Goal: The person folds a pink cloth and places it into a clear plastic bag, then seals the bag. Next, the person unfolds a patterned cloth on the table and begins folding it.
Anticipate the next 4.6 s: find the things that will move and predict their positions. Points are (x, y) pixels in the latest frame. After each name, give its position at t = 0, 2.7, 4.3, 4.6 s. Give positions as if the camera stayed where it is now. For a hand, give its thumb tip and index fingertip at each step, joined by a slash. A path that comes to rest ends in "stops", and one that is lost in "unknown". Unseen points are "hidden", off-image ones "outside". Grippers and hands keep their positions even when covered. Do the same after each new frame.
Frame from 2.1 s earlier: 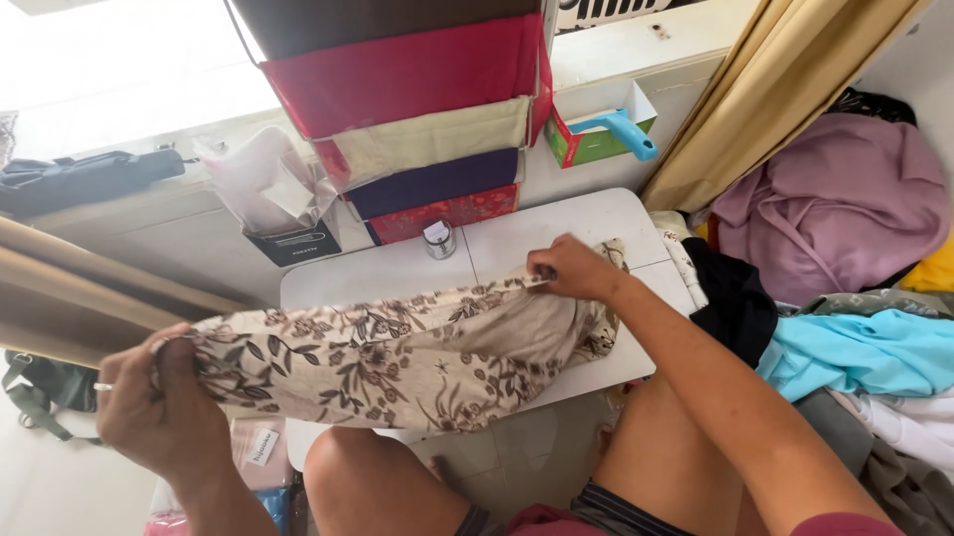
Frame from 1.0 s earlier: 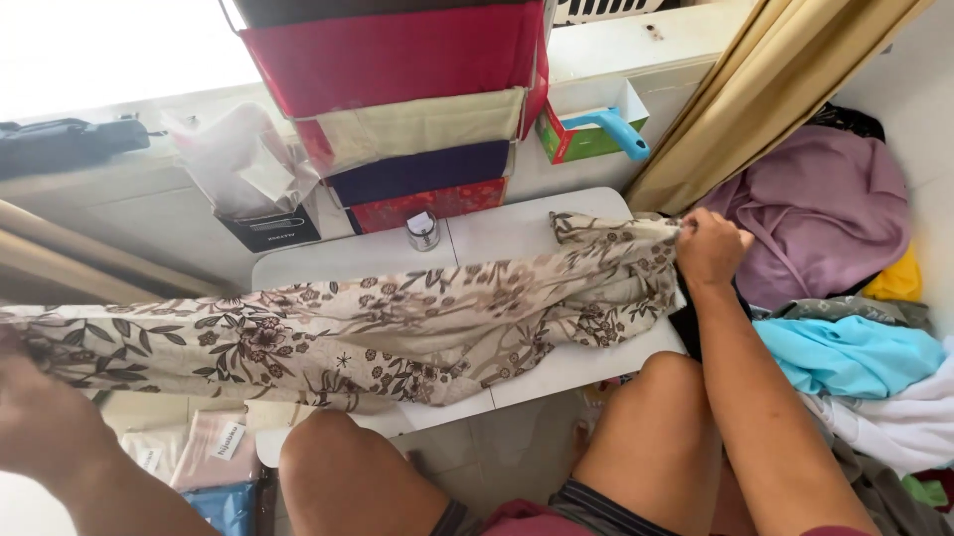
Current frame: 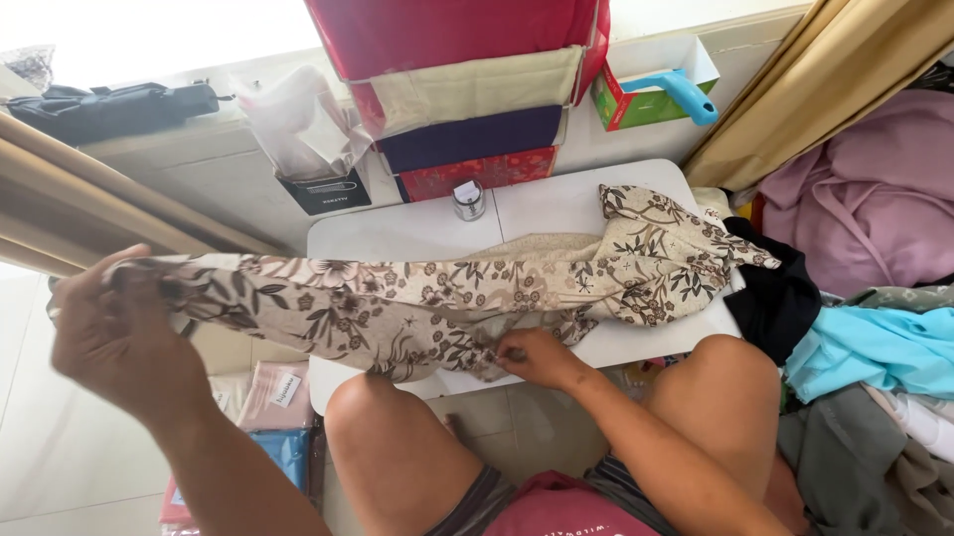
cream cloth with brown floral pattern: (455, 305) (389, 306) (311, 340) (333, 332)
right hand: (497, 364)/(497, 365) (512, 376)/(509, 370) (596, 239)/(584, 244) (611, 288)/(611, 251)

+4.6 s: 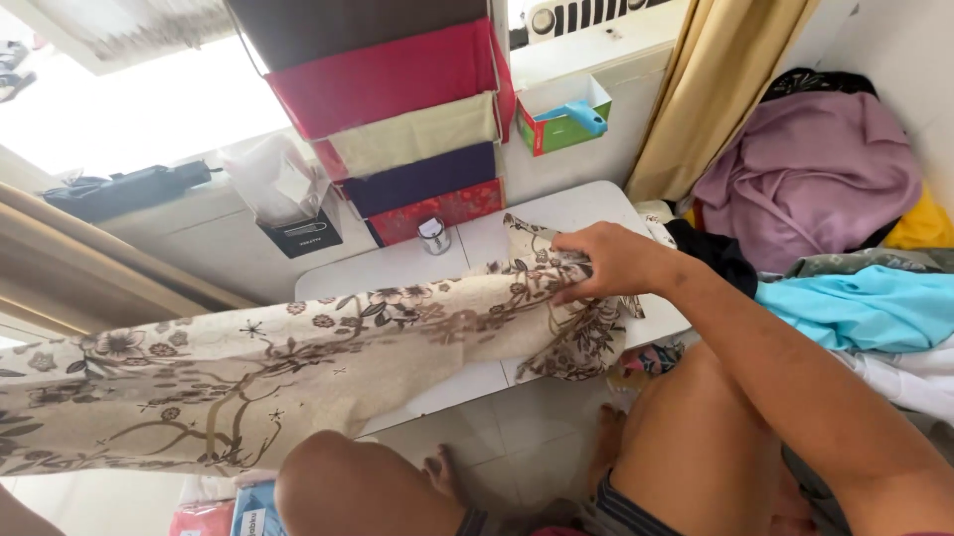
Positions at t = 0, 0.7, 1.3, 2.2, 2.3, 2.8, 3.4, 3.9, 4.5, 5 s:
cream cloth with brown floral pattern: (306, 357) (420, 325) (449, 331) (454, 332) (466, 340) (455, 314) (450, 324) (448, 327) (452, 342) (450, 319)
right hand: (556, 287)/(555, 257) (517, 226)/(510, 223) (499, 285)/(487, 278) (515, 272)/(498, 269) (511, 273)/(490, 267) (517, 248)/(493, 233) (508, 248)/(481, 243) (513, 240)/(479, 231) (501, 272)/(486, 247) (500, 252)/(489, 253)

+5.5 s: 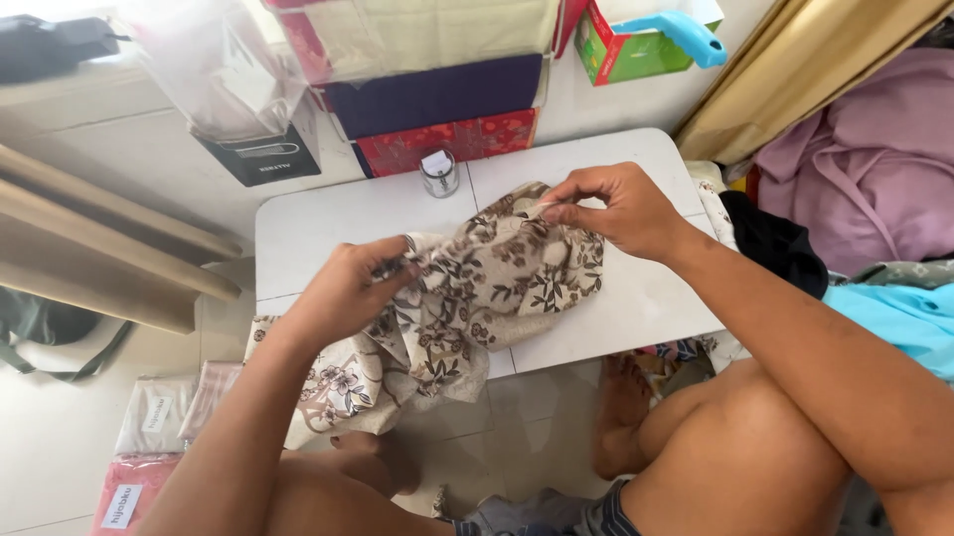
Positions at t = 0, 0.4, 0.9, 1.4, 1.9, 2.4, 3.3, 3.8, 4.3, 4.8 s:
cream cloth with brown floral pattern: (447, 305) (445, 332) (452, 330) (462, 325) (455, 331) (474, 334) (470, 313) (458, 323) (460, 331) (466, 327)
left hand: (412, 272)/(413, 276) (452, 287)/(473, 269) (443, 295)/(472, 295) (440, 300)/(470, 295) (455, 298)/(463, 297) (487, 289)/(487, 285) (481, 252)/(484, 254) (446, 299)/(472, 307) (436, 307)/(470, 307) (492, 289)/(478, 281)
right hand: (548, 215)/(543, 212) (553, 307)/(550, 308) (524, 298)/(519, 301) (539, 271)/(527, 266) (543, 297)/(532, 299) (559, 415)/(554, 417) (556, 297)/(551, 298) (520, 316)/(515, 309) (497, 299)/(490, 294) (513, 287)/(509, 283)

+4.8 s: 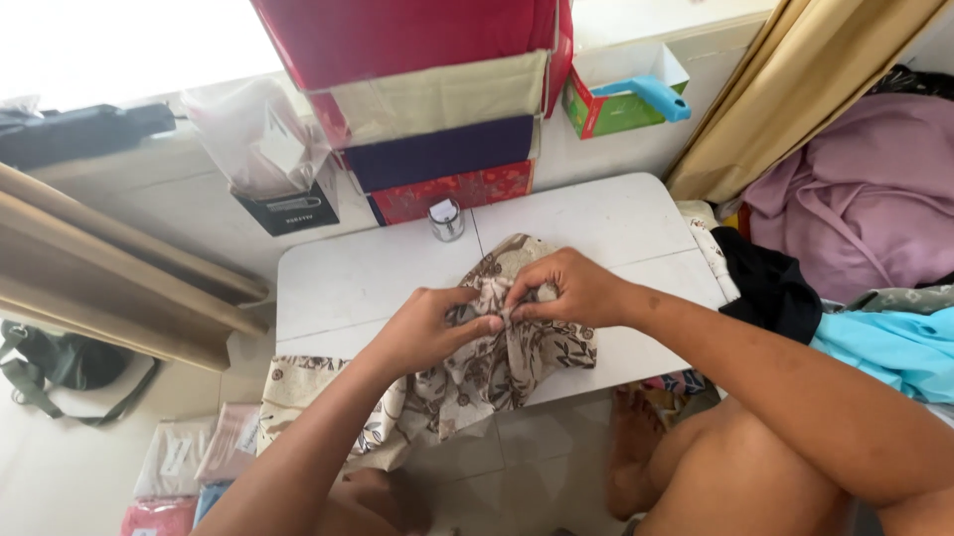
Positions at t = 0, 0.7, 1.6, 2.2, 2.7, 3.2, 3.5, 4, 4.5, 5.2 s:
cream cloth with brown floral pattern: (470, 357) (472, 343) (468, 356) (482, 351) (463, 341) (446, 344) (449, 355) (446, 360) stops
left hand: (492, 321)/(481, 315) (472, 273)/(492, 297) (497, 303)/(494, 309) (505, 295)/(517, 272) (444, 277)/(450, 235) (382, 300)/(373, 249) (429, 314)/(425, 233) (455, 315)/(416, 266) (450, 322)/(449, 324) (457, 309)/(448, 294)
right hand: (511, 319)/(508, 315) (522, 285)/(512, 282) (509, 288)/(506, 244) (513, 281)/(510, 268) (538, 248)/(538, 240) (570, 231)/(572, 227) (502, 344)/(507, 338) (477, 345)/(478, 344) (484, 353)/(480, 358) (485, 346)/(485, 350)

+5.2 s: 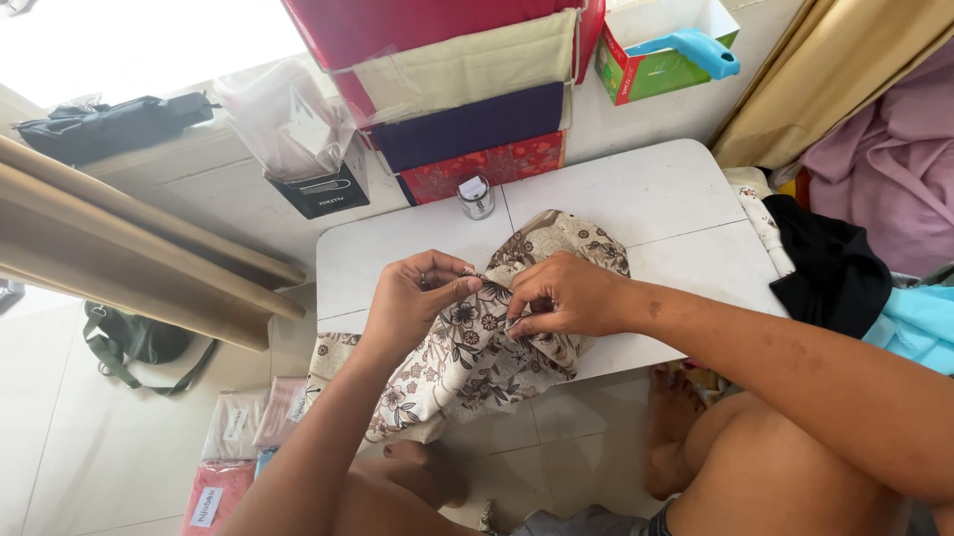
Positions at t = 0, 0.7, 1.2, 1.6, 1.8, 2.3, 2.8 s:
cream cloth with brown floral pattern: (470, 339) (474, 334) (480, 329) (470, 285) (528, 313) (488, 299) (505, 306)
left hand: (483, 286)/(474, 271) (467, 271)/(464, 267) (386, 251)/(381, 246) (121, 245)/(117, 251) (245, 315)/(268, 317) (219, 185)/(217, 200) (449, 238)/(447, 233)
right hand: (512, 323)/(512, 327) (514, 311)/(516, 306) (621, 238)/(615, 241) outside (812, 221)/(810, 226) (765, 121)/(764, 102) (646, 220)/(648, 211)

